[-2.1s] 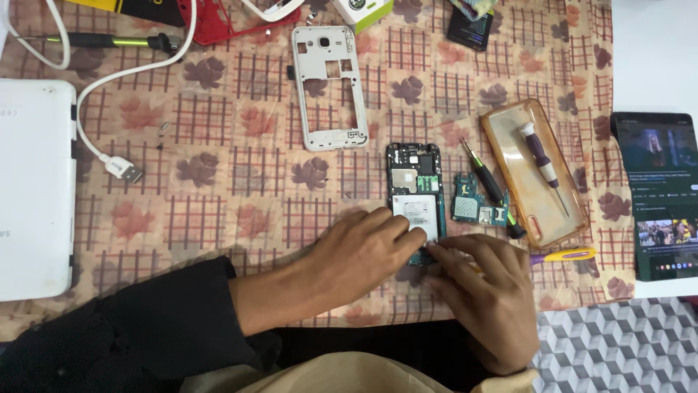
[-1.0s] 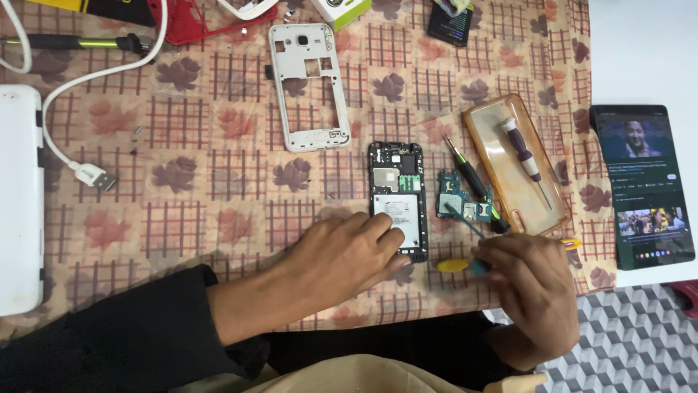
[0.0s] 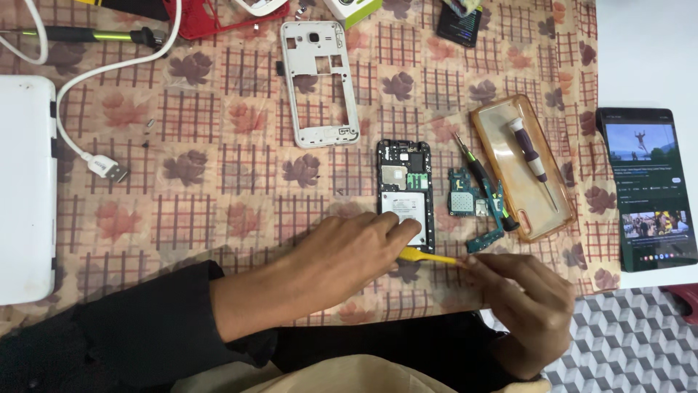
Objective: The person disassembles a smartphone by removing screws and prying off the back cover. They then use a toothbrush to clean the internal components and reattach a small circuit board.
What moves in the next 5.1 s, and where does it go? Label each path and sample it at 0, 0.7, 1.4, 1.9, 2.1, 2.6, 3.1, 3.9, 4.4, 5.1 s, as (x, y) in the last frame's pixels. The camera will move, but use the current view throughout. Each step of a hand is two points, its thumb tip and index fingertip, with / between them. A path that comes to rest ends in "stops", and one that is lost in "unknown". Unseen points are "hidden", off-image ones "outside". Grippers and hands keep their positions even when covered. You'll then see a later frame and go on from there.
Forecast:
yellow and purple toothbrush: (460, 262) (503, 273) (480, 214) (422, 217) (445, 196) (554, 204) (574, 187) (573, 194) stops
narrow L-shaped teal circuit board: (496, 229) (496, 229) (496, 229) (496, 229) (496, 229) (496, 229) (496, 229) (497, 219) (439, 256) (423, 242)
left hand: (381, 250)/(402, 222) (358, 236)/(395, 222) (365, 242)/(391, 241) (361, 249)/(390, 241) (353, 247)/(388, 239) (368, 271)/(381, 246) (365, 299)/(384, 244) (369, 252)/(382, 244) (365, 249)/(391, 238) (390, 259)/(386, 249)
right hand: (480, 271)/(474, 256) (524, 333)/(514, 276) (489, 226)/(493, 213) (430, 235)/(428, 220) (451, 210)/(453, 194) (563, 231)/(570, 212) (577, 205)/(584, 190) (482, 263)/(482, 238) (438, 275)/(439, 258) (431, 274)/(425, 247)

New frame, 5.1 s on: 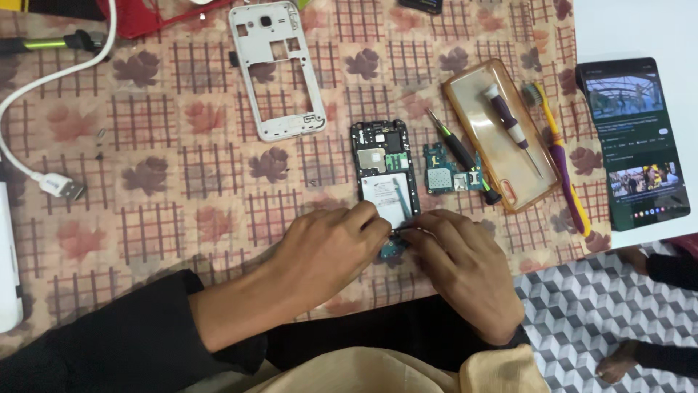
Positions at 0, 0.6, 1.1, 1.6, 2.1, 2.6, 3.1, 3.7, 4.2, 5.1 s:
left hand: (376, 244)/(371, 234) (386, 258)/(370, 226) (380, 247)/(372, 224) (360, 242)/(374, 222) (346, 232)/(384, 220) (356, 243)/(379, 234) (359, 235)/(364, 236) (366, 244)/(356, 245) (364, 239)/(371, 243) (363, 235)/(372, 238)
right hand: (419, 255)/(410, 228) (405, 251)/(412, 229) (416, 252)/(406, 225) (413, 252)/(407, 237) (406, 264)/(397, 241) (412, 262)/(399, 242) (411, 261)/(404, 248) (415, 259)/(404, 244) stops

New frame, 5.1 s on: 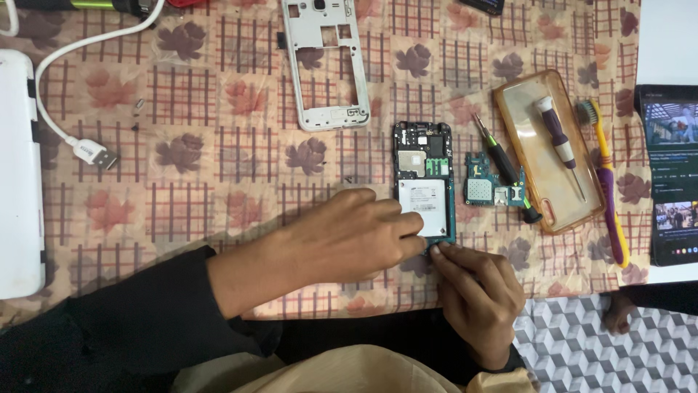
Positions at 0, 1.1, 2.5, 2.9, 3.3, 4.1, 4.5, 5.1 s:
narrow L-shaped teal circuit board: (450, 234) (429, 241) stops
teal main circuit board with metal shields: (492, 184) (492, 184) (448, 227) (439, 215) (441, 185) (414, 148) (414, 147) (419, 148)
left hand: (395, 235)/(403, 238) (378, 227)/(409, 229) (429, 237)/(444, 192) (418, 204)/(428, 198) (400, 159)/(411, 138) (381, 164)/(390, 147) (375, 188)/(395, 144) (364, 189)/(402, 149)
right hand: (448, 265)/(436, 247) (481, 232)/(479, 223) (514, 208)/(455, 201) (481, 201)/(470, 196) (483, 177)/(481, 176) (448, 188)/(430, 164) (444, 172)/(447, 133) (442, 178)/(446, 152)

